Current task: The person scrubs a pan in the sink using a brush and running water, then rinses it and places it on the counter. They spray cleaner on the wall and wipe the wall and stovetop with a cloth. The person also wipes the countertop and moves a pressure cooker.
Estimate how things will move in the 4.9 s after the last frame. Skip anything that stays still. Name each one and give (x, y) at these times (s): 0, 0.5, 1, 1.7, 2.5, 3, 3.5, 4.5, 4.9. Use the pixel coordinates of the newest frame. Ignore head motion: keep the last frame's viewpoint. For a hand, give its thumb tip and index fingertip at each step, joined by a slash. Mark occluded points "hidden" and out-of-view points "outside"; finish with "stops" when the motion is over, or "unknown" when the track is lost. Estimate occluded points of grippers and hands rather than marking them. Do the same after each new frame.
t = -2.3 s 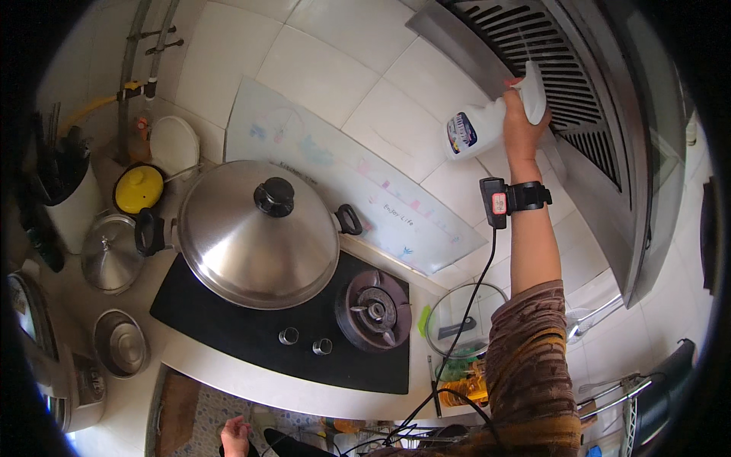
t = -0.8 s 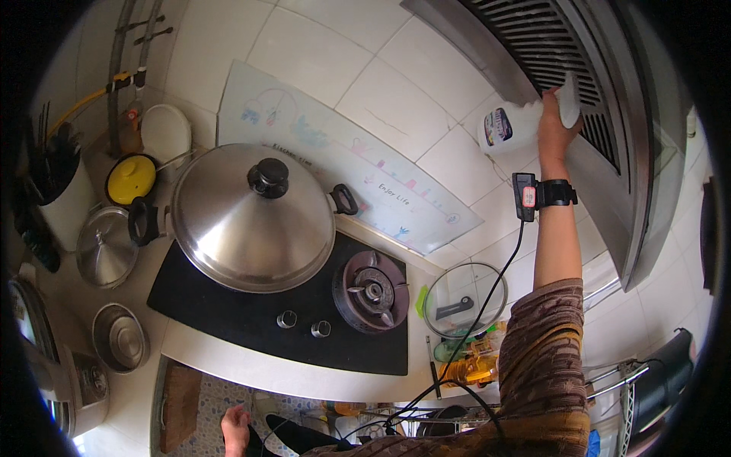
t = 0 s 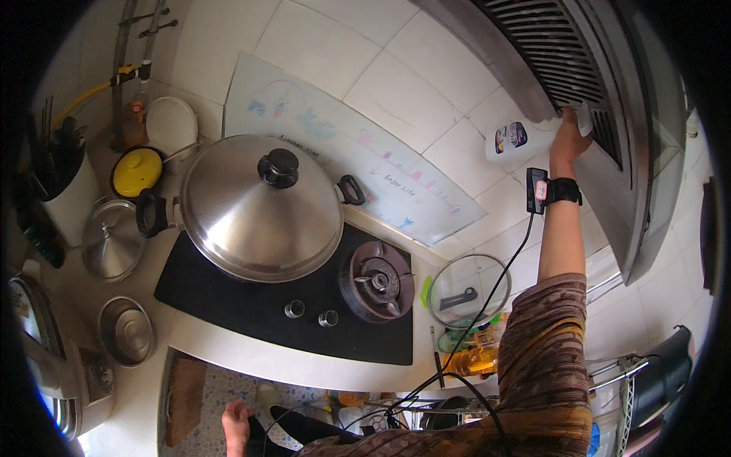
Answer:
white spray bottle: (532, 137) (483, 95) (467, 71) (496, 97) (530, 142) (530, 135) (478, 241) (455, 258) (500, 167)
left hand: (242, 410)/(241, 401) (242, 411)/(241, 403) (236, 409)/(235, 402) (238, 408)/(238, 401) (242, 408)/(242, 401) (243, 409)/(243, 401) (240, 408)/(240, 400) (246, 405)/(249, 395) (258, 390)/(261, 385)
right hand: (565, 105)/(576, 115) (505, 57)/(512, 58) (475, 26)/(485, 24) (515, 55)/(523, 58) (557, 109)/(568, 111) (556, 101)/(570, 106) (510, 197)/(507, 196) (479, 225)/(473, 212) (543, 149)/(541, 140)

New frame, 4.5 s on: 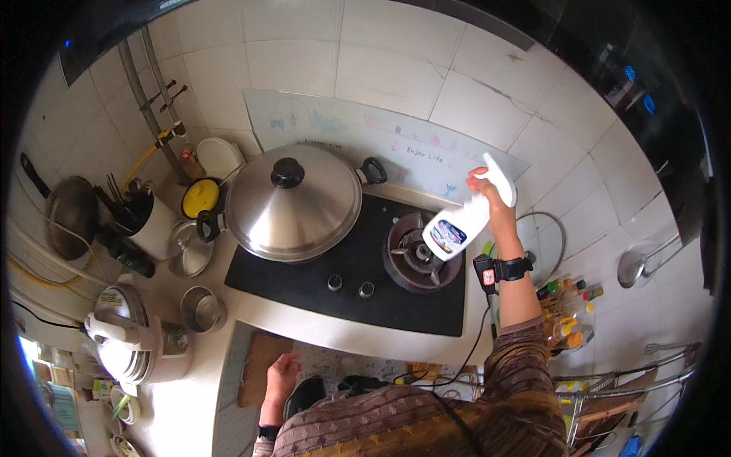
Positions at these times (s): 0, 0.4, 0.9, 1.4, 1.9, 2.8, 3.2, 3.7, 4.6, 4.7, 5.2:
white spray bottle: (465, 222) (483, 112) (513, 84) (536, 78) (540, 81) (523, 85) (485, 55) (408, 17) (503, 53) (516, 61) (479, 40)
left hand: (293, 365)/(297, 357) (313, 356)/(316, 351) (316, 370)/(319, 367) (320, 369)/(320, 363) (319, 369)/(321, 365) (315, 366)/(319, 363) (315, 363)/(318, 360) (318, 373)/(321, 367) (307, 375)/(310, 370) stops
right hand: (484, 182)/(479, 169) (518, 75)/(513, 65) (547, 48)/(544, 41) (577, 50)/(569, 46) (585, 54)/(576, 50) (563, 45)/(556, 41) (511, 13)/(506, 7) outside (523, 15)/(530, 9) (548, 19)/(549, 18) outside

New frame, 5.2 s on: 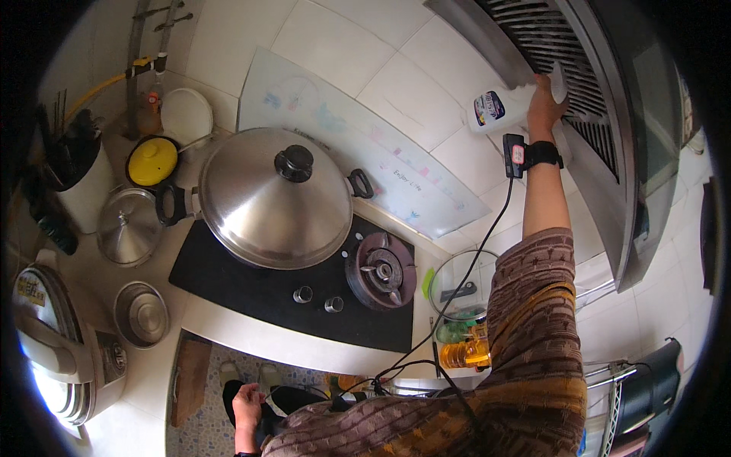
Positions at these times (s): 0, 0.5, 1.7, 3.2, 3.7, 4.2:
white spray bottle: (508, 107) (494, 89) (634, 373) hidden hidden hidden
left hand: (254, 392)/(257, 387) (252, 392)/(254, 387) (284, 334)/(293, 331) (270, 359)/(273, 348) outside unknown
right hand: (539, 73)/(552, 82) (519, 52)/(535, 57) unknown

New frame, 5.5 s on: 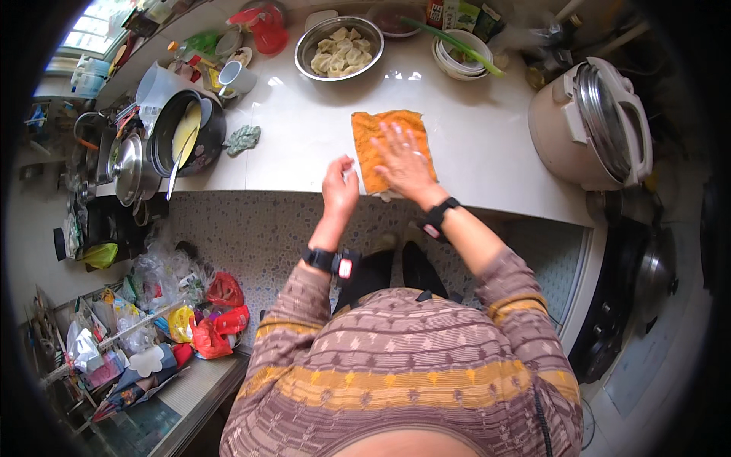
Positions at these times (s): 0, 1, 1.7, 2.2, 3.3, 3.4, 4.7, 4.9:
orange cleaning cloth: (391, 151) (349, 132) (523, 181) (516, 101) (510, 173) (496, 168) (456, 194) (470, 219)
left hand: (352, 171)/(349, 162) (345, 233)/(348, 228) (353, 226)/(358, 222) (365, 237)/(370, 235) (353, 211)/(359, 207) (352, 211)/(358, 208) (445, 218)/(456, 197) (458, 245)/(463, 211)
right hand: (380, 168)/(375, 141) (321, 142)/(321, 124) (501, 193)/(507, 172) (499, 103)/(509, 90) (486, 170)/(501, 158) (473, 169)/(486, 154) (462, 192)/(456, 187) (486, 223)/(482, 217)

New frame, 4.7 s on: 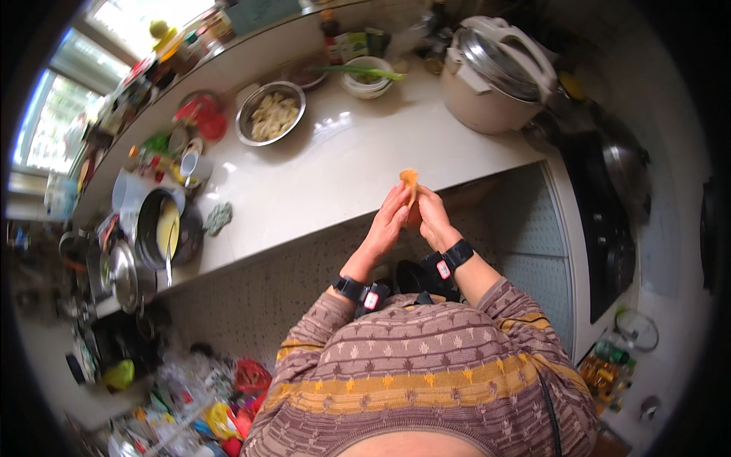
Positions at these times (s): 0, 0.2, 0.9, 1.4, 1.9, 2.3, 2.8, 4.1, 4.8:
orange cleaning cloth: (409, 189) (430, 202) (296, 214) (474, 151) (530, 201) (596, 253) (604, 259) (618, 234) (610, 233)
left hand: (408, 209)/(409, 189) (430, 226)/(422, 199) (308, 206)/(296, 202) (484, 163)/(482, 143) (530, 205)/(530, 205) (598, 252)/(591, 262) (581, 231)/(581, 232) (560, 192)/(565, 174) (559, 194)/(566, 174)
right hand: (413, 184)/(408, 184) (444, 198)/(440, 196) (502, 256)/(493, 250) (551, 311)/(545, 305) (570, 306)/(565, 298) (580, 264)/(593, 253) (605, 263)/(608, 258) (619, 229)/(624, 226) (602, 237)/(601, 236)

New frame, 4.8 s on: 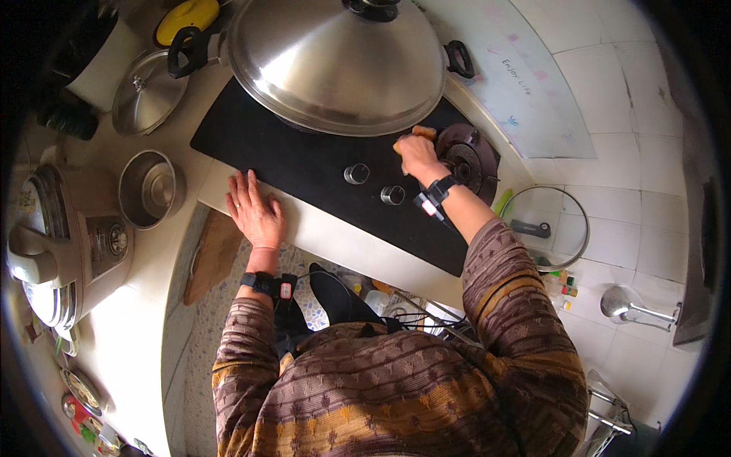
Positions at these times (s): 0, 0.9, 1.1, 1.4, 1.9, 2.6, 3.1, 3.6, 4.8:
orange cleaning cloth: (418, 137) (390, 153) (398, 178) (411, 214) (341, 197) (319, 182) (456, 246) (273, 194) (452, 237)
left hand: (269, 199)/(252, 170) (270, 197)/(252, 170) (270, 196)/(252, 168) (269, 194)/(252, 167) (255, 237)/(243, 210) (241, 280)/(239, 263) (244, 267)/(249, 255) (216, 284)/(218, 277) (219, 234)/(224, 228)
right hand: (407, 152)/(405, 151) (386, 145)/(382, 133) (396, 174)/(392, 162) (413, 217)/(402, 203) (338, 206)/(325, 191) (317, 192)/(302, 172) (457, 241)/(459, 233) (270, 210)/(254, 188) (450, 236)/(458, 229)

